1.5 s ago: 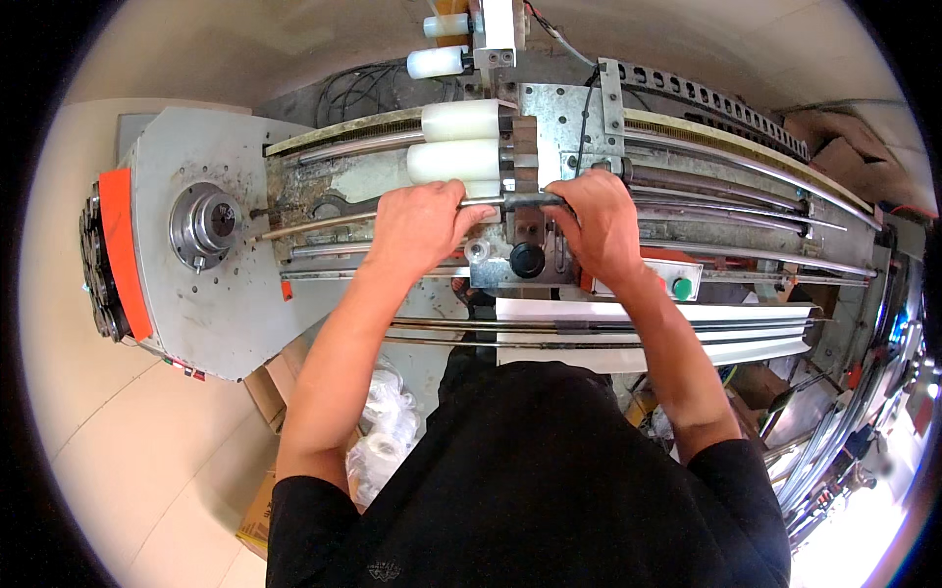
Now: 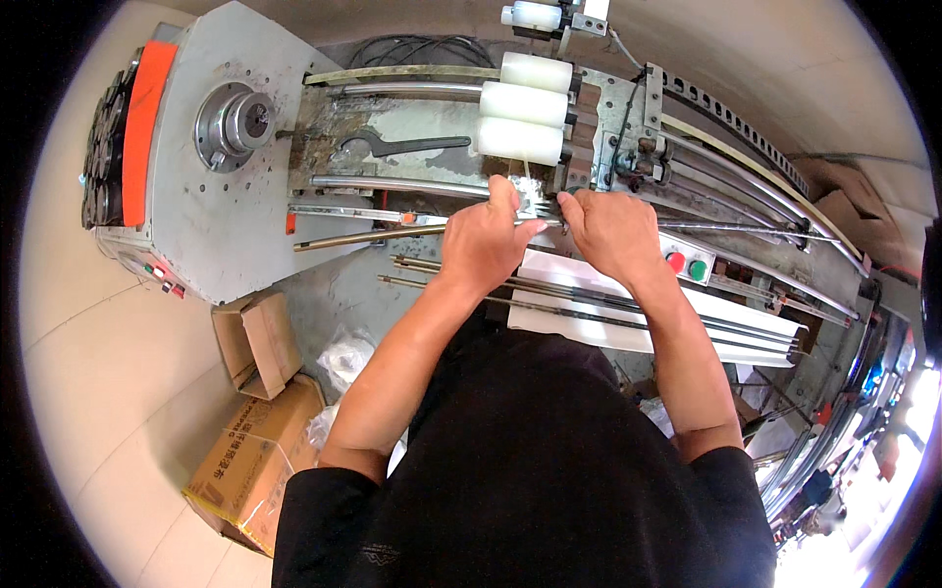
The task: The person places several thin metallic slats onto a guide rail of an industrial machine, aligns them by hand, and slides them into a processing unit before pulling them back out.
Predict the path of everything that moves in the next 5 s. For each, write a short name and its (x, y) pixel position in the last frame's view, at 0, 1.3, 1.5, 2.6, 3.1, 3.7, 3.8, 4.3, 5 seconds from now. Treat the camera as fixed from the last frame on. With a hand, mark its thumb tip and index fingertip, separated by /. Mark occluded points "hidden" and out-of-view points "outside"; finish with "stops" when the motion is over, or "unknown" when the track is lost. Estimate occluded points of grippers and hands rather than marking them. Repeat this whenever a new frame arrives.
long dark rod with brass end: (551, 223) (564, 197) (563, 197) (585, 204) (590, 206) (605, 205) (604, 205) stops
small roll of clear tape: (524, 191) (514, 228) (512, 232) (514, 266) (513, 244) (524, 226) (525, 224) (527, 223) (521, 230)
left hand: (539, 224)/(508, 204) (538, 194)/(515, 192) (536, 192)/(514, 190) (532, 202)/(511, 201) (531, 205)/(511, 206) (527, 200)/(506, 204) (527, 200)/(506, 205) (523, 203)/(514, 209) (517, 210)/(517, 188)
right hand: (563, 197)/(582, 220) (524, 219)/(504, 204) (520, 216)/(507, 205) (527, 268)/(532, 265) (524, 247)/(527, 247) (525, 236)/(541, 237) (524, 230)/(539, 233) (523, 233)/(545, 241) (527, 236)/(518, 245)

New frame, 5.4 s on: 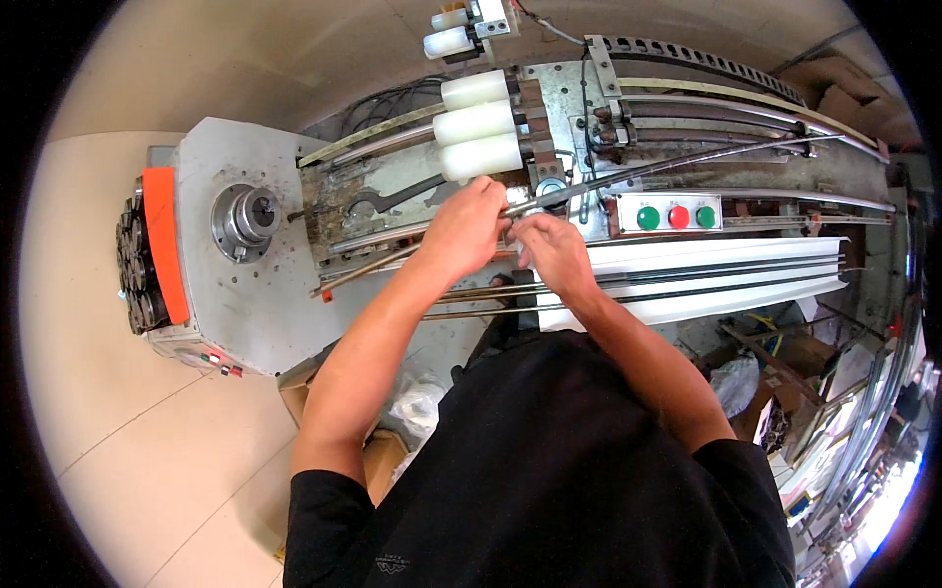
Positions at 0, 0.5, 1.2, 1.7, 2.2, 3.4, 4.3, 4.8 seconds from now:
long dark rod with brass end: (580, 188) (591, 177) (591, 174) (666, 229) (646, 292) (626, 287) stops
long dark rod with brass end: (626, 282) (626, 282) (626, 282) (626, 282) (626, 282) (607, 282) (570, 116) (501, 116)
left hand: (501, 219)/(499, 198) (505, 207)/(495, 205) (505, 205)/(493, 195) (507, 280)/(506, 263) (426, 324)/(420, 313) (426, 302)/(411, 298) (443, 183)/(435, 173) (456, 161)/(445, 162)
right hand: (518, 229)/(510, 237) (493, 290)/(487, 293) (506, 236)/(501, 224) (641, 225)/(628, 225) (661, 281)/(650, 285) (646, 293)/(645, 281) (585, 158)/(580, 140) (519, 165)/(516, 141)

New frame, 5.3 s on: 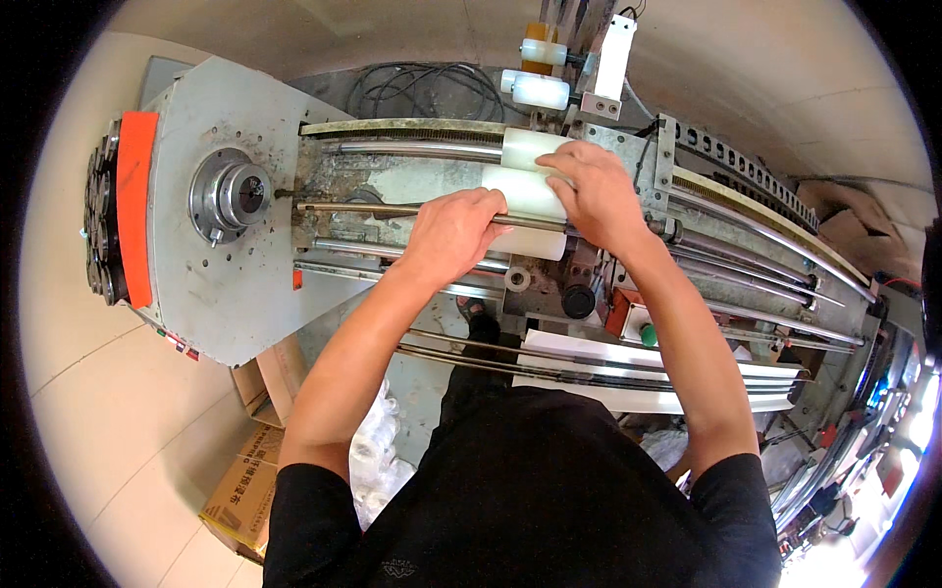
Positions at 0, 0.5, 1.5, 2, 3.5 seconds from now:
long dark rod with brass end: (552, 225) (531, 225) (603, 282) (632, 293) (610, 240)
left hand: (506, 228)/(497, 212) (508, 229)/(505, 211) (522, 256)/(504, 256) (520, 255)/(497, 252) (512, 239)/(502, 226)
right hand: (551, 180)/(549, 170) (554, 190)/(543, 184) (523, 314)/(517, 305) (514, 269)/(507, 270) (587, 247)/(592, 227)

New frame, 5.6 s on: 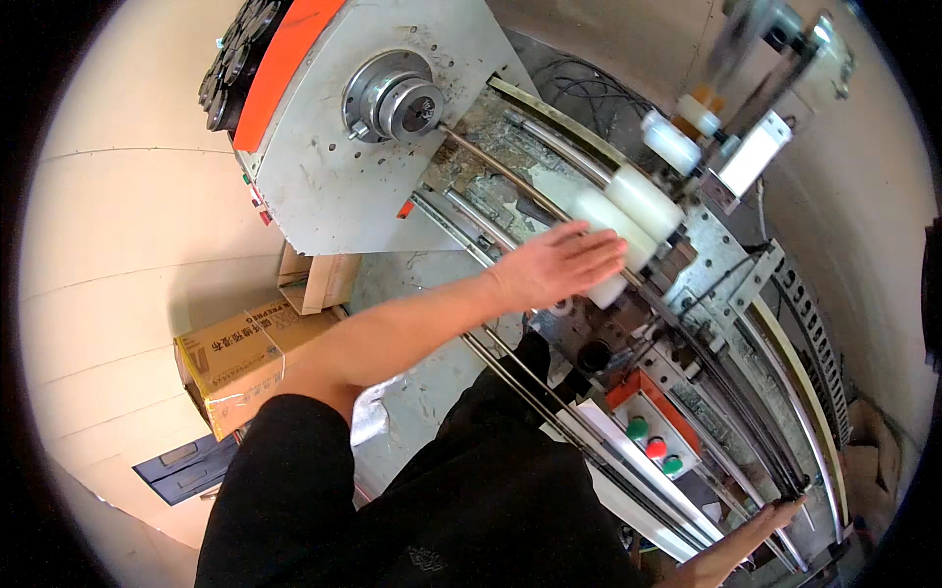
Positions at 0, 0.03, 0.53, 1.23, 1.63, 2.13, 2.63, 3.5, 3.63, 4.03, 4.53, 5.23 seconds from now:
long dark rod with brass end: (640, 290) (634, 284) (623, 253) (664, 293) (657, 289) (656, 285) (625, 255) (568, 200) (566, 199) (549, 187) (549, 187) (518, 164)
left hand: (576, 277)/(619, 256) (566, 269)/(610, 248) (520, 218)/(561, 194) (541, 224)/(581, 209) (488, 181)/(509, 136) (476, 168)/(501, 132) (460, 152)/(482, 117) (445, 132)/(460, 112) (442, 131)/(457, 111) (446, 134)/(462, 112) (440, 136)/(457, 109) (399, 108)/(409, 83)
right hand: (803, 500)/(791, 496) (801, 494)/(788, 491) (788, 478)/(783, 462) (716, 365)/(755, 352) (702, 360)/(747, 346) (687, 355)/(734, 339) (646, 322)/(691, 300) (592, 267)/(635, 246) (586, 262)/(627, 241) (558, 244)/(603, 227) (506, 195)/(547, 180) (443, 149)/(474, 129)

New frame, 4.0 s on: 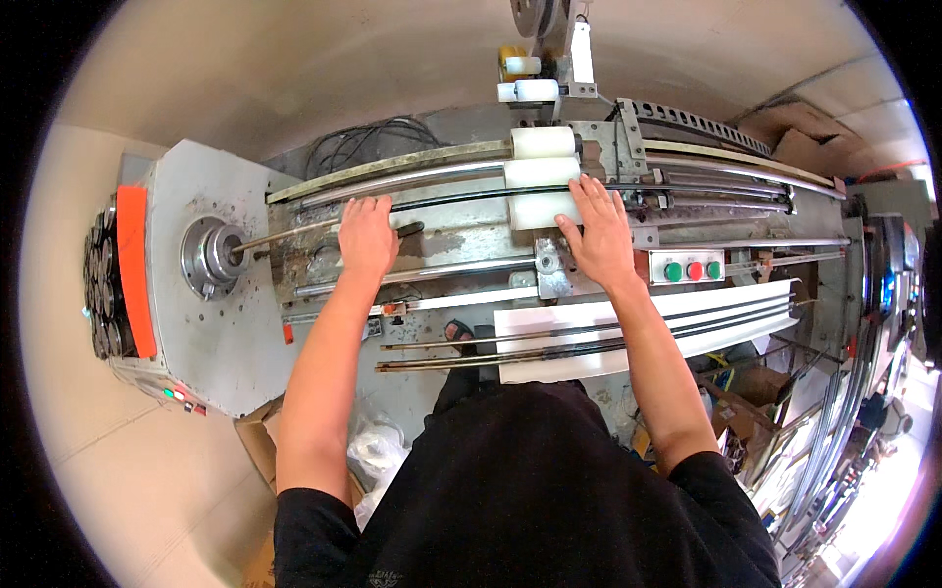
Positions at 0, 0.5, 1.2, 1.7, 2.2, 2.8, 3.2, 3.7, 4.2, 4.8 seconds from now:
long dark rod with brass end: (515, 191) (508, 195) (468, 201) (456, 202) (438, 201) (412, 210) (408, 211) (404, 210) (426, 205) (415, 210)
left hand: (386, 229)/(386, 199) (373, 240)/(372, 205) (304, 254)/(298, 224) (275, 265)/(267, 238) (260, 268)/(253, 245) (255, 273)/(245, 248) (255, 274)/(243, 248) (252, 274)/(240, 249) (257, 273)/(245, 246) (278, 267)/(264, 235)
right hand: (561, 218)/(575, 182) (490, 224)/(508, 188) (399, 239)/(413, 202) (351, 248)/(362, 213) (324, 254)/(331, 221) (316, 256)/(321, 225) (315, 257)/(320, 227) (314, 257)/(320, 226) (330, 255)/(337, 220) (397, 245)/(409, 207)

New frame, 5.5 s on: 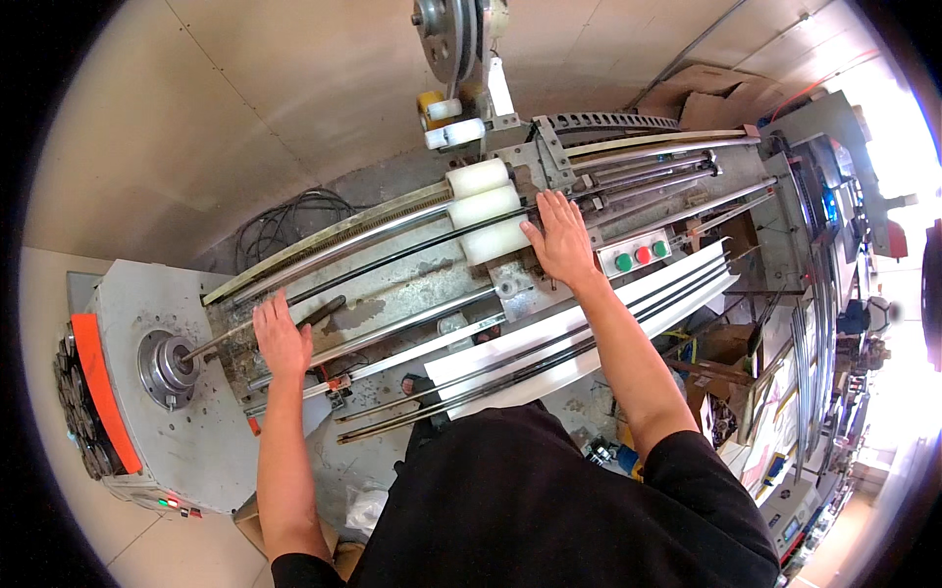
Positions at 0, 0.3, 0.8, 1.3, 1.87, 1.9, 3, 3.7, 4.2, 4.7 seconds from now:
long dark rod with brass end: (464, 231) (494, 219) (534, 207) (573, 196) (551, 201) (551, 201) (552, 210) (579, 199) (610, 226) (622, 248)
left hand: (303, 327)/(280, 290) (326, 319)/(303, 278) (369, 302)/(349, 257) (388, 290)/(391, 245) (431, 231)/(405, 213) (435, 227)/(407, 210) (468, 226)/(424, 209) (553, 209)/(525, 186) (585, 245)/(565, 252) (608, 263)/(588, 273)

